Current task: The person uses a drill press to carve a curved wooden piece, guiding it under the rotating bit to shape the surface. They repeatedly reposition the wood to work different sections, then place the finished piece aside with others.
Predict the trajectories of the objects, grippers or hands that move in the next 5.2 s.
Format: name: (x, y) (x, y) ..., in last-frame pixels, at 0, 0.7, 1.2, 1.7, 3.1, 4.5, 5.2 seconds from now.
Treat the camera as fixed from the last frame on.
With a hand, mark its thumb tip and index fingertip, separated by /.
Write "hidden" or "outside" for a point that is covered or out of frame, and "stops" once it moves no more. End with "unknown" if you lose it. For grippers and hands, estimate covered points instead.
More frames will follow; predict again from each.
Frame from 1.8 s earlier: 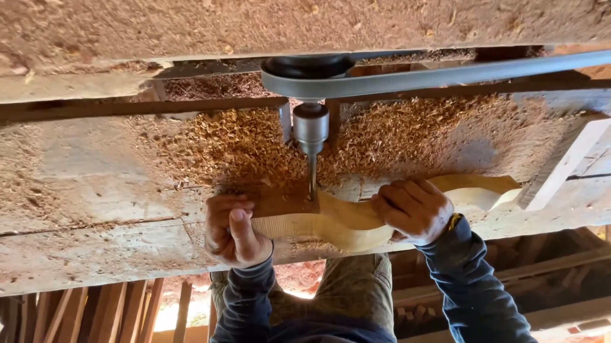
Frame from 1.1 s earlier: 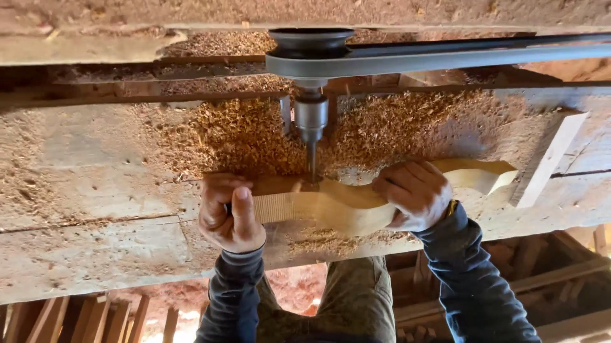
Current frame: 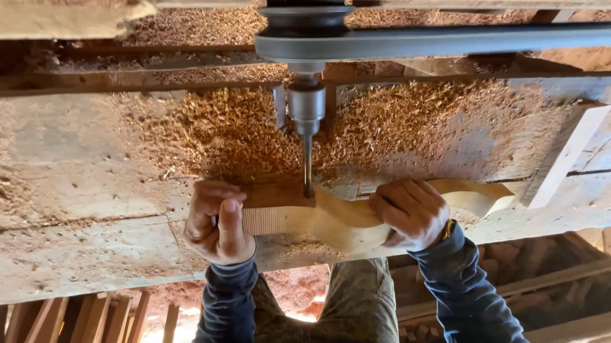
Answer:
curved wooden piece: (359, 221) (353, 222) (355, 220) (360, 215) (362, 210) (365, 212) (365, 207)
left hand: (226, 200)/(236, 210) (227, 201)/(233, 214) (223, 198)/(232, 210) (223, 192)/(232, 203) (228, 197)/(234, 213) (237, 209)/(247, 217) (235, 203)/(243, 210)
right hand: (360, 218)/(376, 199) (356, 227)/(373, 201) (354, 228)/(374, 200) (360, 210)/(377, 194) (364, 203)/(379, 190) (371, 212)/(387, 192) (378, 194)/(389, 187)

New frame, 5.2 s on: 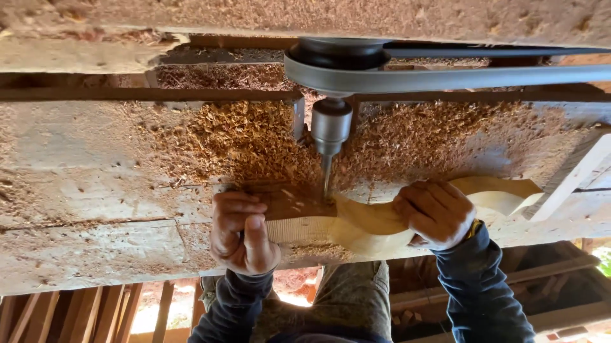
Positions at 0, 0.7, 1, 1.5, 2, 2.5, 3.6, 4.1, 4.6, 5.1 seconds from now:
curved wooden piece: (379, 226) (384, 218) (388, 224) (386, 240) (385, 237) (385, 233) (392, 225) (387, 209) (367, 232) (380, 220)
left hand: (250, 219)/(258, 225) (248, 222)/(250, 224) (241, 206)/(245, 217) (257, 222)/(262, 234) (257, 225)/(264, 233) (256, 219)/(263, 228) (255, 201)/(260, 215) (253, 216)/(257, 228) (248, 176)/(248, 193) (236, 203)/(236, 221)
right hand: (390, 210)/(401, 203) (389, 198)/(409, 192) (379, 218)/(404, 210) (388, 229)/(405, 218) (389, 223)/(404, 212) (386, 219)/(403, 209) (391, 217)/(411, 202) (393, 198)/(414, 187) (359, 226)/(386, 215) (379, 209)/(404, 203)

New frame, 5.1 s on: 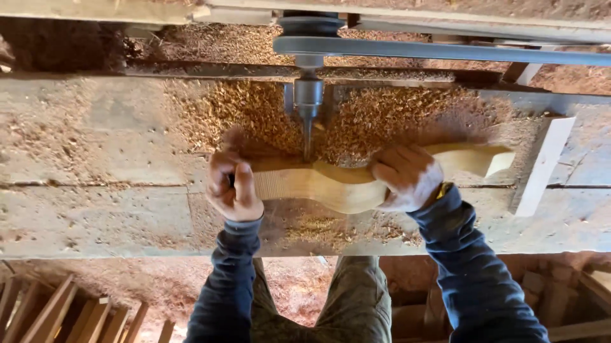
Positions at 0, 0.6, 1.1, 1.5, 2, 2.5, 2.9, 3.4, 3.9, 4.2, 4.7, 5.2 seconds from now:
curved wooden piece: (359, 185) (371, 202) (370, 196) (371, 193) (372, 189) (370, 193) (368, 186) (368, 187) (370, 188) (364, 174) (369, 180) (365, 208)
left hand: (239, 161)/(237, 175) (261, 181)/(263, 192) (263, 175)/(266, 185) (262, 172)/(264, 184) (261, 164)/(265, 175) (264, 152)/(265, 165) (263, 151)/(260, 159) (261, 151)/(261, 164) (261, 151)/(260, 163) (246, 165)/(248, 178) (257, 160)/(257, 170) (268, 183)/(268, 193)
right hand: (362, 184)/(382, 175) (377, 203)/(389, 188) (378, 196)/(389, 180) (375, 194)/(389, 180) (375, 191)/(390, 175) (371, 196)/(389, 179) (364, 196)/(385, 178) (368, 196)/(389, 176) (370, 191)/(389, 178) (368, 176)/(385, 162) (376, 188)/(389, 171) (367, 218)/(378, 193)

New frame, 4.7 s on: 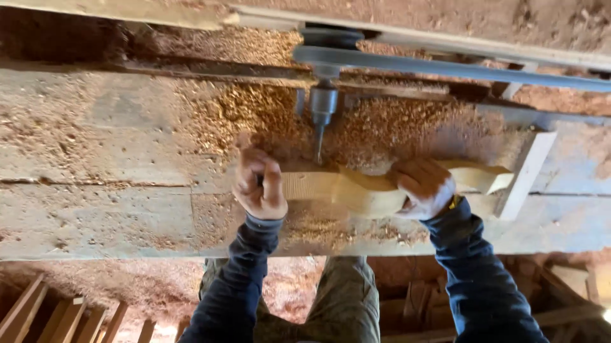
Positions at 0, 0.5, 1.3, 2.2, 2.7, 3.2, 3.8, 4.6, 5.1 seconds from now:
curved wooden piece: (377, 190) (373, 217) (376, 200) (378, 197) (379, 189) (376, 194) (380, 183) (379, 176) (377, 199)
left hand: (269, 167)/(270, 177) (280, 190)/(280, 200) (281, 185)/(282, 195) (282, 175)/(285, 186) (284, 165)/(283, 175) (287, 159)/(284, 170) (283, 169)/(282, 181) (275, 179)/(280, 182) (286, 161)/(283, 169)
right hand: (380, 197)/(394, 182) (372, 225)/(384, 202) (370, 218)/(386, 189) (378, 213)/(391, 186) (372, 204)/(391, 180) (366, 205)/(388, 185) (376, 194)/(391, 174) (385, 184)/(392, 160) (364, 209)/(385, 190)

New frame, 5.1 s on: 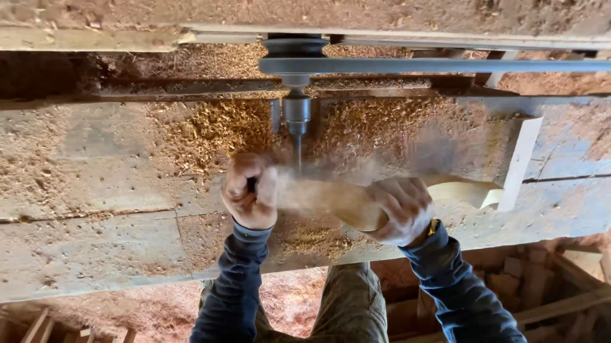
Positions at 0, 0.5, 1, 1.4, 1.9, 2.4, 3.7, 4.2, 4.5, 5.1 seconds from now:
curved wooden piece: (364, 203) (354, 207) (359, 208) (351, 213) (349, 217) (343, 210) (357, 183) (361, 177) (365, 194) (356, 202)
left hand: (266, 173)/(263, 182) (266, 177)/(261, 188) (266, 170)/(263, 178) (261, 191)/(256, 195) (261, 177)/(255, 186) (250, 166)/(247, 176) (256, 188)/(255, 196) (263, 191)/(264, 200) (266, 180)/(264, 192) (257, 176)/(254, 187)
right hand: (354, 214)/(372, 193) (360, 220)/(373, 204) (352, 220)/(373, 200) (357, 237)/(363, 214) (336, 232)/(360, 210) (333, 221)/(355, 197) (358, 198)/(372, 173) (366, 187)/(376, 160) (361, 202)/(379, 182) (350, 218)/(370, 190)

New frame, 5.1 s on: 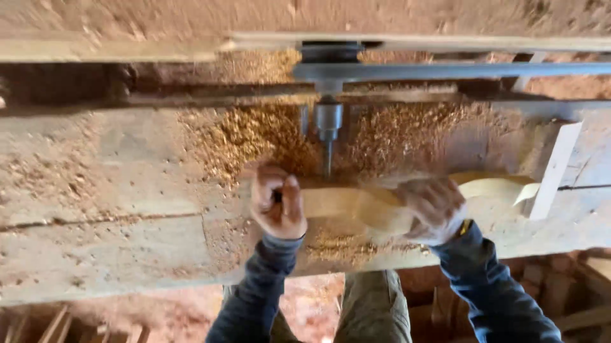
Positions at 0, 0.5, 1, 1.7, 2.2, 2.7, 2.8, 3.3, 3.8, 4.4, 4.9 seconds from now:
curved wooden piece: (388, 208) (394, 202) (400, 210) (403, 211) (403, 207) (403, 203) (401, 204) (403, 201) (401, 203) (388, 216) (380, 201)
left hand: (286, 180)/(285, 192) (293, 187)/(292, 196) (299, 199)/(297, 208) (297, 198)/(297, 211) (297, 199)/(297, 207) (298, 197)/(299, 207) (298, 197)/(298, 207) (297, 193)/(298, 203) (298, 178)/(297, 189) (297, 170)/(294, 178) (266, 178)/(263, 185)
right hand: (379, 223)/(400, 195) (389, 221)/(407, 193) (396, 243)/(411, 217) (402, 225)/(411, 199) (408, 229)/(409, 196) (402, 215)/(413, 194) (403, 216)/(412, 192) (406, 217)/(413, 190) (390, 221)/(407, 192) (367, 231)/(395, 208) (364, 219)/(384, 190)

